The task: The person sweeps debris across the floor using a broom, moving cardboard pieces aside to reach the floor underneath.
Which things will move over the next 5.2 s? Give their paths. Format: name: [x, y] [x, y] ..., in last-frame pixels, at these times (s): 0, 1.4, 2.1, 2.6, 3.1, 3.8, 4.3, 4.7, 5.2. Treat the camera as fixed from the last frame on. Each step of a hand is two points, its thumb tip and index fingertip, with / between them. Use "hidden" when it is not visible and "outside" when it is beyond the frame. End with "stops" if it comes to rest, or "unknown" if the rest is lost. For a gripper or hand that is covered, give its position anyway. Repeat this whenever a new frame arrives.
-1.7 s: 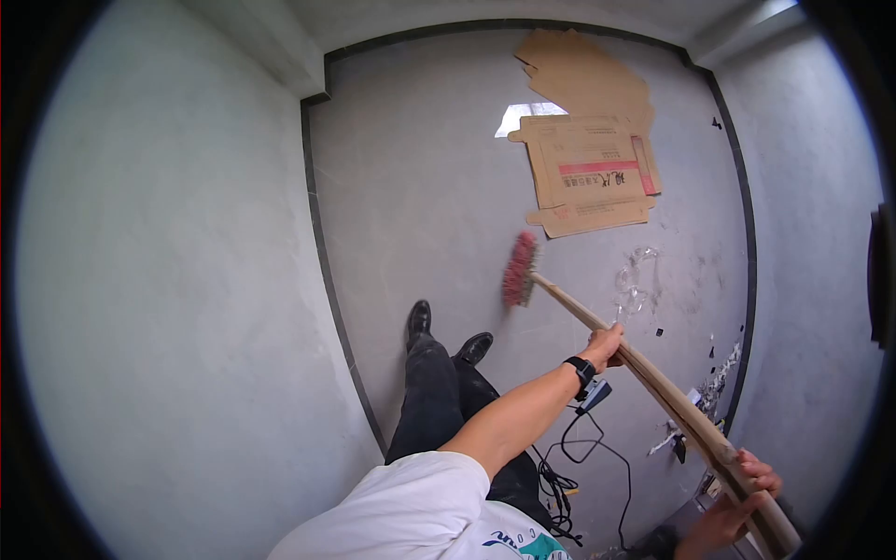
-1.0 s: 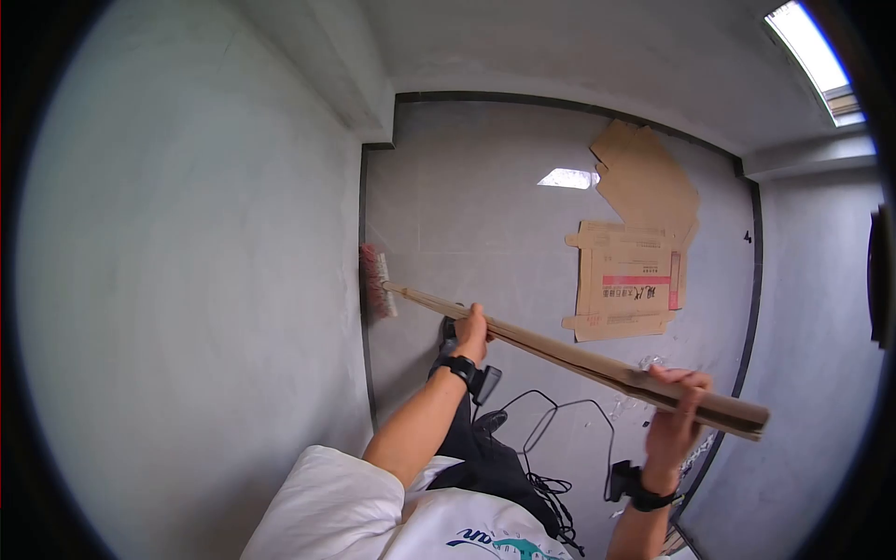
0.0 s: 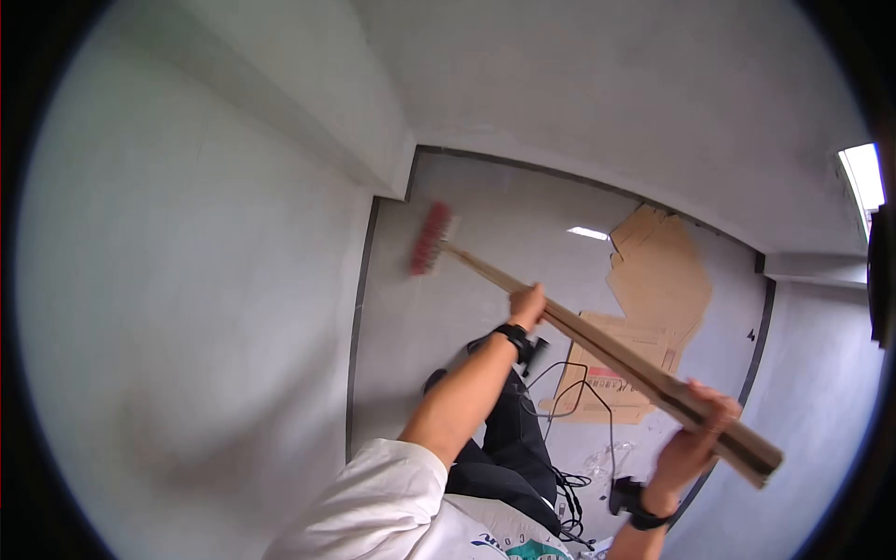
wooden broom with red bristles: [515, 287] [546, 127] [702, 256] [736, 333] [601, 300] [618, 468] [584, 467] [623, 522] [658, 433]
clear plastic sheet: hidden [532, 130] [666, 196] [756, 271] [692, 303] stops
left hand: [541, 283]/[541, 300] [558, 161]/[558, 176] [687, 275]/[682, 291] [726, 360]/[715, 372] [558, 302]/[544, 306] [611, 474]/[600, 477] [563, 464]/[555, 463] [610, 531]/[599, 531] [618, 415]/[613, 417]
right hand: [729, 411]/[712, 400] [809, 161]/[790, 159] [829, 362]/[818, 357] [778, 533]/[770, 525] [676, 467]/[672, 466] outside outside outside [646, 551]/[644, 548]

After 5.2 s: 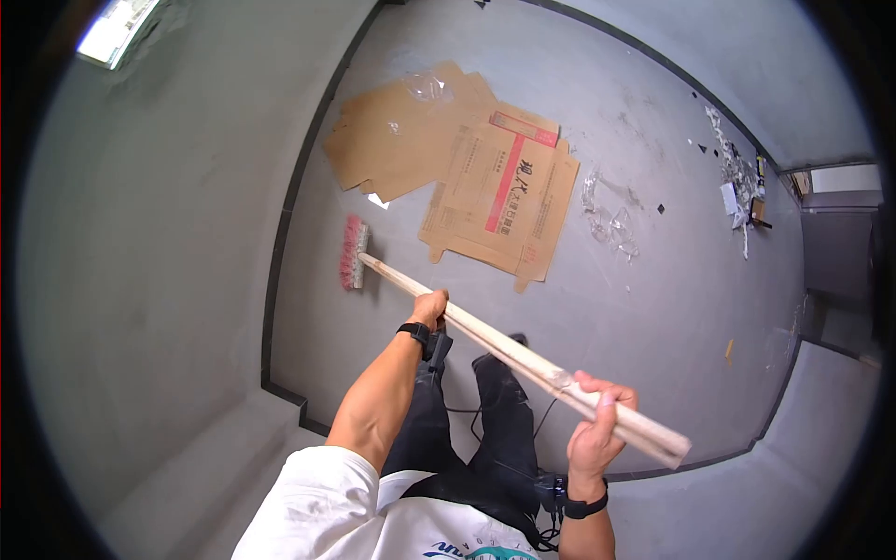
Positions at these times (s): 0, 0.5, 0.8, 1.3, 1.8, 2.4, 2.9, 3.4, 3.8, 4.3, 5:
wooden broom with red bristles: [420, 291] [650, 265] [706, 274] [540, 323] [675, 297] [321, 139] [396, 85] [483, 51] [325, 195] [478, 146] [253, 139]
flattened cardboard with red print: [501, 193] [640, 184] [717, 206] [702, 205] stops
plain brown flattened cardboard: [406, 132] [406, 132] [406, 132] [406, 132] [406, 132] [406, 132] [357, 37] outside [613, 94] stops
clear plastic sheet: [427, 88] [427, 88] [427, 88] [427, 88] [427, 88] [427, 88] [347, 16] [457, 62] stops
crumpled clear plastic wrap: [609, 214] [688, 220] [743, 231] hidden hidden hidden hidden hidden hidden hidden hidden
left hand: [447, 290]/[447, 299] [655, 275]/[654, 282] [714, 281]/[709, 291] [535, 320]/[535, 330] [684, 310]/[684, 322] [368, 155]/[372, 169] [461, 115]/[466, 130] [561, 84]/[564, 108] [374, 209]/[379, 227] [547, 182]/[548, 196] [311, 161]/[315, 170]
right hand: [612, 395]/[606, 390] [811, 375]/[805, 373] [829, 428]/[825, 420] [725, 393]/[724, 388] [825, 437]/[822, 431] [536, 55]/[531, 64] outside unknown

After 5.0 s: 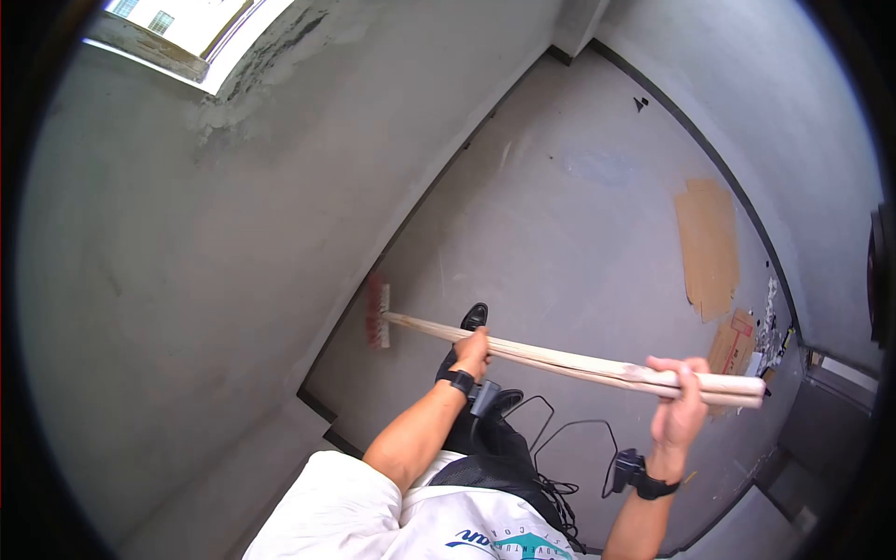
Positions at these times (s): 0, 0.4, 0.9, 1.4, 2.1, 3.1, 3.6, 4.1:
wooden broom with red bristles: [462, 336] [499, 241] [627, 187] [601, 153] [669, 195] [635, 70] [639, 28] [659, 10]
left hand: [486, 327]/[486, 338] [531, 255]/[530, 266] [649, 207]/[647, 225] [605, 182]/[603, 193] [664, 225]/[661, 238] [640, 112]/[630, 125] [641, 69]/[640, 82] [661, 43]/[662, 53]
right hand: [686, 367]/[681, 370] [719, 303]/[714, 305] [854, 312]/[846, 313] [782, 207]/[776, 209] [820, 266]/[818, 268] [785, 97]/[783, 100] [770, 51]/[766, 52] [780, 37]/[776, 37]

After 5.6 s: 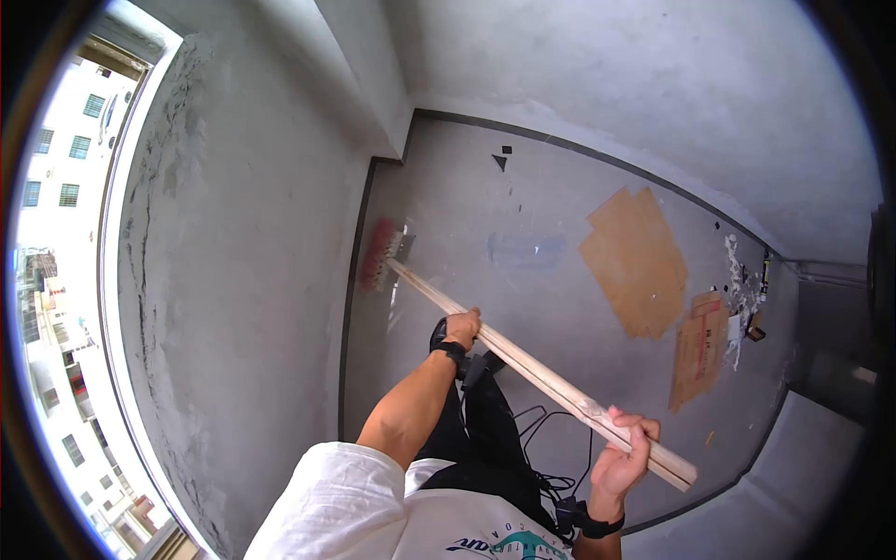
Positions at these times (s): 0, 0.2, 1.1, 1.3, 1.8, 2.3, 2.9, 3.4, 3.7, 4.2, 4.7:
wooden broom with red bristles: [454, 308] [546, 312] [632, 339] [676, 311] [551, 91] [631, 103] [612, 129] [677, 135] [617, 133] [665, 130] [555, 127]
clear plastic sheet: [526, 251] [526, 251] [608, 271] [649, 255] [603, 231] stops
left hand: [483, 306]/[480, 321] [571, 309]/[567, 325] [637, 336]/[633, 347] [683, 314]/[676, 328] [544, 122]/[544, 139] [641, 149]/[638, 166] [612, 171]/[602, 184] [675, 183]/[666, 194] [607, 181]/[600, 198] [665, 187]/[662, 198] [555, 173]/[551, 187]
right hand: [641, 430]/[635, 425] [723, 461]/[715, 459] [774, 453]/[770, 452] [811, 455]/[806, 453] [753, 134]/[745, 132] [794, 116]/[789, 120] [812, 234]/[804, 236] [834, 248]/[828, 253] [819, 220]/[812, 226] [827, 155]/[826, 170] [780, 184]/[774, 188]

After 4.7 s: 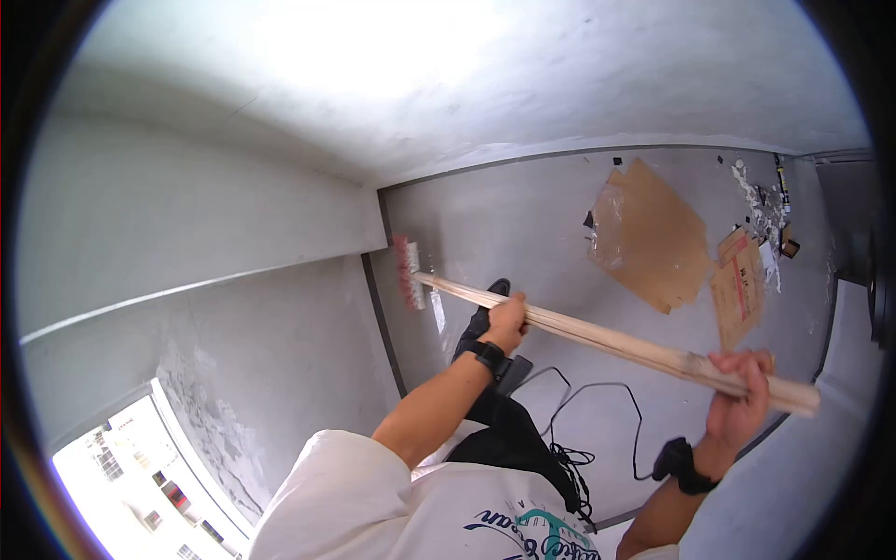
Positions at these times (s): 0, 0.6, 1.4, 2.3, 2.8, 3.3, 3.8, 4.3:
wooden broom with red bristles: [497, 302] [561, 403] [560, 445] [528, 380] [537, 378] [566, 410] [424, 433] [516, 373]
flattened cardboard with red print: [738, 286] [738, 286] [738, 286] [738, 286] [754, 425] [732, 473] [738, 380] [738, 380]
plain brown flattened cardboard: [650, 234] [650, 234] [650, 234] [704, 310] [716, 337] [726, 389] [722, 282] [722, 282]
clear plastic sheet: [606, 227] [606, 227] [606, 227] [662, 291] [674, 305] [708, 333] [701, 242] [701, 242]
black triangular shard: [589, 220] [589, 220] [589, 220] [650, 309] [608, 257] stops
small black square piece: [617, 161] [617, 161] [617, 161] [617, 161] [617, 161] [617, 161] [617, 161] [594, 225]
left hand: [523, 292]/[524, 305] [580, 364]/[577, 371] [549, 460]/[534, 442] [495, 361]/[479, 358] [423, 316]/[419, 313] [389, 364]/[388, 355] [399, 386]/[392, 376] [379, 352]/[372, 346]
right hand: [753, 364]/[745, 367] [656, 559]/[653, 554] outside [424, 466]/[421, 466] [459, 430]/[449, 429] [491, 466]/[478, 466] [367, 527]/[368, 528] [446, 451]/[440, 453]

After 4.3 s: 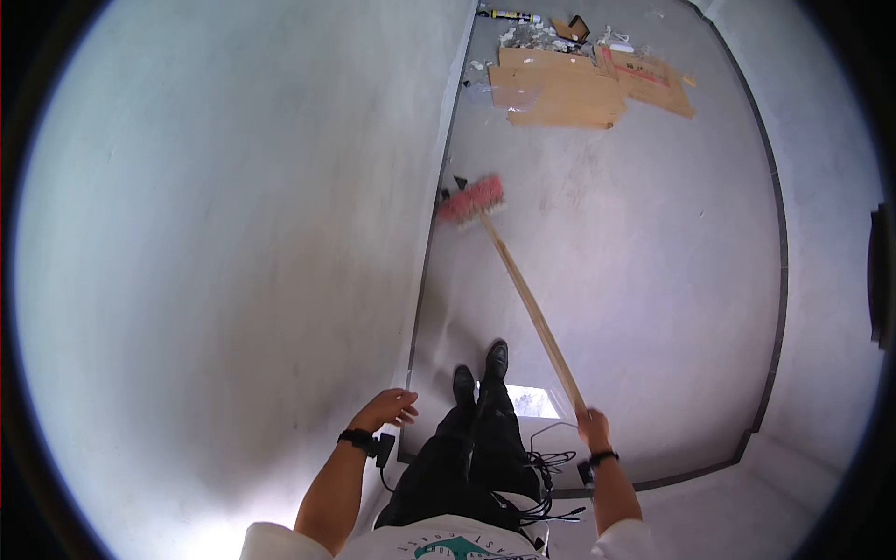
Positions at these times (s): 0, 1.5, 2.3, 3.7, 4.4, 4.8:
wooden broom with red bristles: [532, 307] [519, 444] [514, 410] [481, 358] [486, 339] [511, 364]
black triangular shard: [461, 182] [473, 95] stops
small black square piece: [445, 193] [484, 95] [484, 95] [484, 95] hidden hidden
left hand: [414, 395]/[414, 403] [414, 406]/[413, 411] [392, 372]/[394, 379] [378, 372]/[378, 378] [494, 366]/[494, 381] [525, 377]/[524, 378]
right hand: [580, 408]/[584, 417] [525, 548]/[527, 552] [533, 542]/[536, 546] [508, 452]/[514, 457] [467, 480]/[480, 478] [474, 378]/[500, 381]

